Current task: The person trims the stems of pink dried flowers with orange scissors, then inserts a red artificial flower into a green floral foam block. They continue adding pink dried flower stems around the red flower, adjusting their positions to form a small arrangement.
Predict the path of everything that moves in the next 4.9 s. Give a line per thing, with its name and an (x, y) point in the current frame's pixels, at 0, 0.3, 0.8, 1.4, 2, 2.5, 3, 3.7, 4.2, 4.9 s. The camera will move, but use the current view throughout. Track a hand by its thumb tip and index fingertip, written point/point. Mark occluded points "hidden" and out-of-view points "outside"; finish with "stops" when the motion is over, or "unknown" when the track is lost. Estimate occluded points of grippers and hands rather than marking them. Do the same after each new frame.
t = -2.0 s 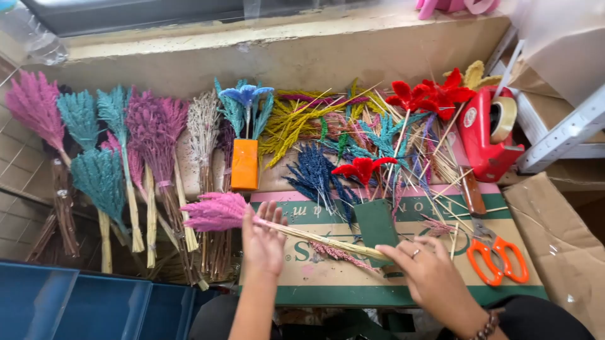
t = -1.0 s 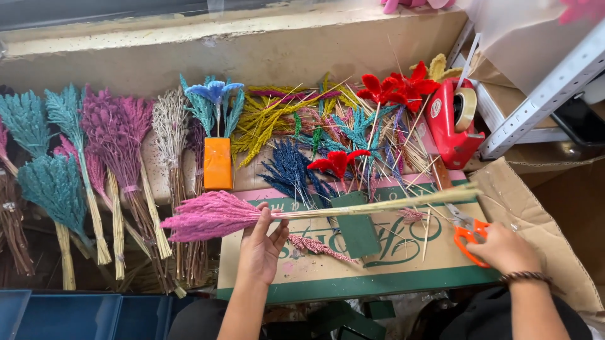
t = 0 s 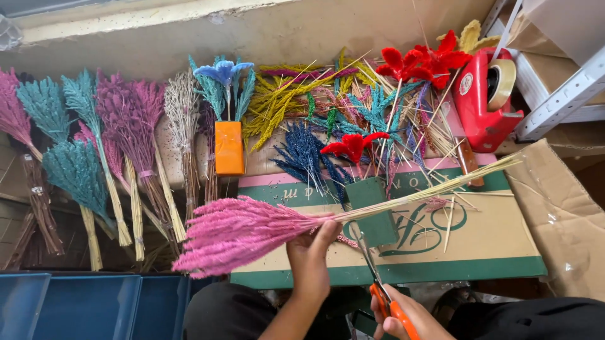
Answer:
bunch of pink dried flowers: (248, 234) (269, 253) (304, 234) (300, 231) (293, 230) (277, 214) (234, 195) (228, 195) (223, 196) (254, 192)
orange-handled scissors: (380, 291) (392, 283) (420, 273) (410, 269) (402, 261) (443, 236) (452, 206) (443, 214) (444, 210) (449, 205)
bundle of straw-colored stem offcuts: hidden hidden hidden hidden hidden (453, 188) (443, 192) (519, 216) (520, 210) (481, 212)
left hand: (335, 224)/(333, 213) (370, 244)/(367, 237) (403, 233)/(400, 229) (388, 228)/(381, 227) (379, 228)/(372, 229) (367, 233)/(368, 228) (321, 222)/(319, 219) (312, 217)/(308, 214) (312, 217)/(307, 214) (335, 229)/(331, 224)
right hand: (382, 308)/(369, 292) (402, 303)/(374, 291) (404, 277)/(415, 299) (394, 272)/(402, 291) (388, 267)/(392, 276) (441, 256)/(454, 238) (471, 217)/(448, 187) (453, 225)/(452, 204) (461, 220)/(454, 199) (439, 219)/(455, 198)

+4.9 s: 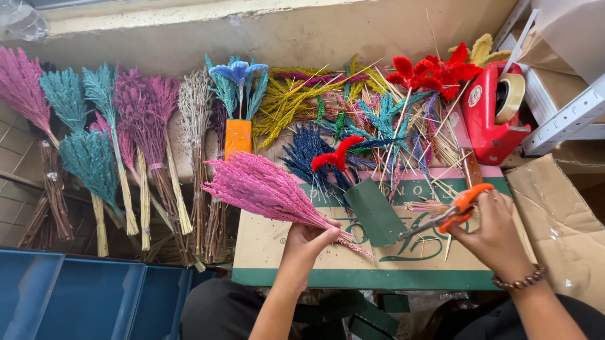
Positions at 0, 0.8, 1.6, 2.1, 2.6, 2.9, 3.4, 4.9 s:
bunch of pink dried flowers: (263, 189) (289, 201) (493, 93) (527, 84) (521, 80) (500, 89) (326, 142) (298, 173)
orange-handled scissors: (454, 213) (477, 174) stops
bundle of straw-colored stem offcuts: (485, 221) (427, 220) (376, 197) (286, 246) (239, 272) (220, 282) hidden hidden
left hand: (339, 229)/(335, 225) (374, 240)/(365, 237) (285, 237)/(290, 225) unknown
right hand: (443, 226)/(460, 206) (421, 232)/(401, 223) (523, 191)/(519, 183) (546, 184)/(535, 175) (535, 180)/(529, 173) (506, 182)/(503, 175) (398, 197)/(390, 187) (369, 192)/(368, 193)

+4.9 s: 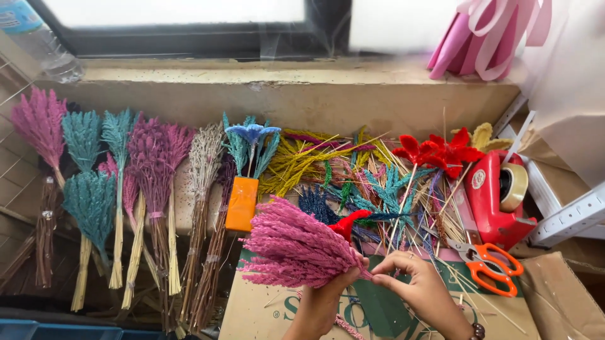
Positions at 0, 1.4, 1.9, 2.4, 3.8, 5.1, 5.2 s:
bunch of pink dried flowers: (301, 247) (284, 271) (292, 261) (302, 251) (279, 259) (268, 234) (260, 236)
left hand: (359, 266)/(358, 252) (347, 296)/(331, 236) (339, 308)/(334, 235) (356, 300)/(352, 246) (341, 263)/(334, 247) (319, 247)/(307, 232) (314, 248)/(303, 232)
right hand: (373, 276)/(372, 277) (364, 292)/(370, 301) (371, 309)/(371, 312) (374, 305)/(377, 310) (378, 267)/(350, 271) (343, 299)/(348, 297) (353, 291)/(357, 289)

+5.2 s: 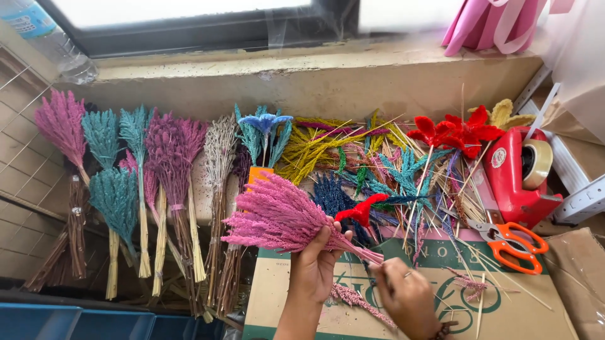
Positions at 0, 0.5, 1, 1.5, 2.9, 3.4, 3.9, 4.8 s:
bunch of pink dried flowers: (284, 217) (290, 201) (307, 242) (315, 254) stops
green foam block with red flower: (395, 257) (395, 257) (395, 257) (395, 257) (292, 212) (295, 210) (372, 245) (404, 265)
single pink dried flower sprig: hidden hidden hidden hidden hidden hidden (483, 141) (501, 138)
left hand: (331, 232)/(320, 218) (321, 236)/(296, 214) (324, 273)/(273, 238) (297, 257)/(273, 244) (302, 218)/(275, 202) (306, 219)/(277, 201) (371, 259)/(351, 222) (398, 277)/(382, 239)
right hand: (372, 274)/(376, 272) (497, 216)/(497, 211) (469, 238)/(456, 234) (471, 247)/(453, 237) (298, 303)/(302, 300) (314, 286)/(314, 289) (433, 216)/(429, 208) (441, 223)/(439, 209)

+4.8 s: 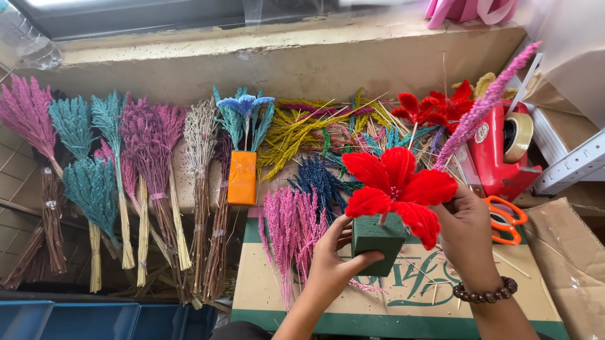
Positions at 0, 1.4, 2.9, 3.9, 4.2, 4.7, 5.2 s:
green foam block with red flower: (377, 238) (372, 235) (359, 229) (393, 201) (389, 201) (391, 201) (388, 206)
single pink dried flower sprig: (482, 109) (433, 120) (410, 117) (484, 92) (477, 97) (479, 92) (465, 98)
single pink dried flower sprig: hidden hidden hidden (251, 254) (253, 260) (239, 242) (280, 200)
left hand: (380, 253)/(365, 217) (376, 249)/(358, 214) (366, 243)/(345, 210) (275, 262)/(270, 280) (272, 272)/(262, 288) (257, 266)/(255, 272) (301, 223)/(305, 224)
right hand: (423, 197)/(422, 184) (398, 220)/(400, 212) (375, 226)/(374, 203) (407, 209)/(409, 183) (402, 210)/(408, 183) (403, 209)/(408, 183) (401, 215)/(409, 186)

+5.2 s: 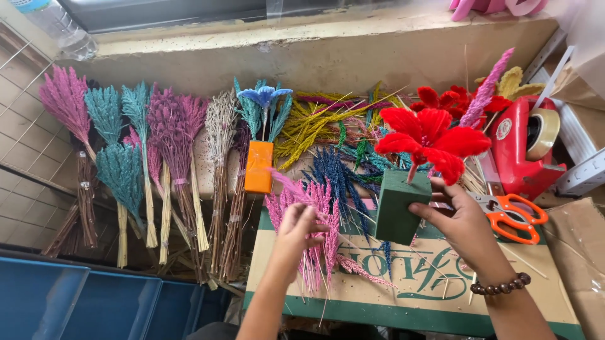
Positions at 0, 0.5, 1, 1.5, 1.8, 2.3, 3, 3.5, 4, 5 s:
green foam block with red flower: (403, 200) (397, 212) (381, 233) (381, 235) (380, 235) (381, 233) (381, 234) (377, 233) (398, 211) (390, 218)
single pink dried flower sprig: (486, 90) (467, 108) (418, 124) (420, 125) (419, 126) (419, 123) (438, 123) (447, 123) (477, 106) (455, 111)
single pink dried flower sprig: (295, 189) (306, 181) (273, 136) (279, 133) (288, 136) (316, 147) (330, 160) (329, 156) (363, 121) (349, 133)
left hand: (314, 211)/(319, 213) (334, 211)/(321, 191) (317, 176)/(305, 156) (321, 178)/(307, 156) (327, 183)/(313, 159) (349, 203)/(335, 179) (355, 210)/(359, 200) (345, 208)/(347, 192) (296, 260)/(284, 266) (290, 249)/(281, 261)
right hand: (414, 207)/(424, 180) (407, 217)/(413, 197) (391, 239)/(391, 220) (391, 241)/(391, 217) (390, 241)/(390, 216) (390, 238)/(391, 220) (396, 236)/(398, 215) (394, 238)/(397, 218) (411, 218)/(418, 193) (402, 228)/(410, 198)

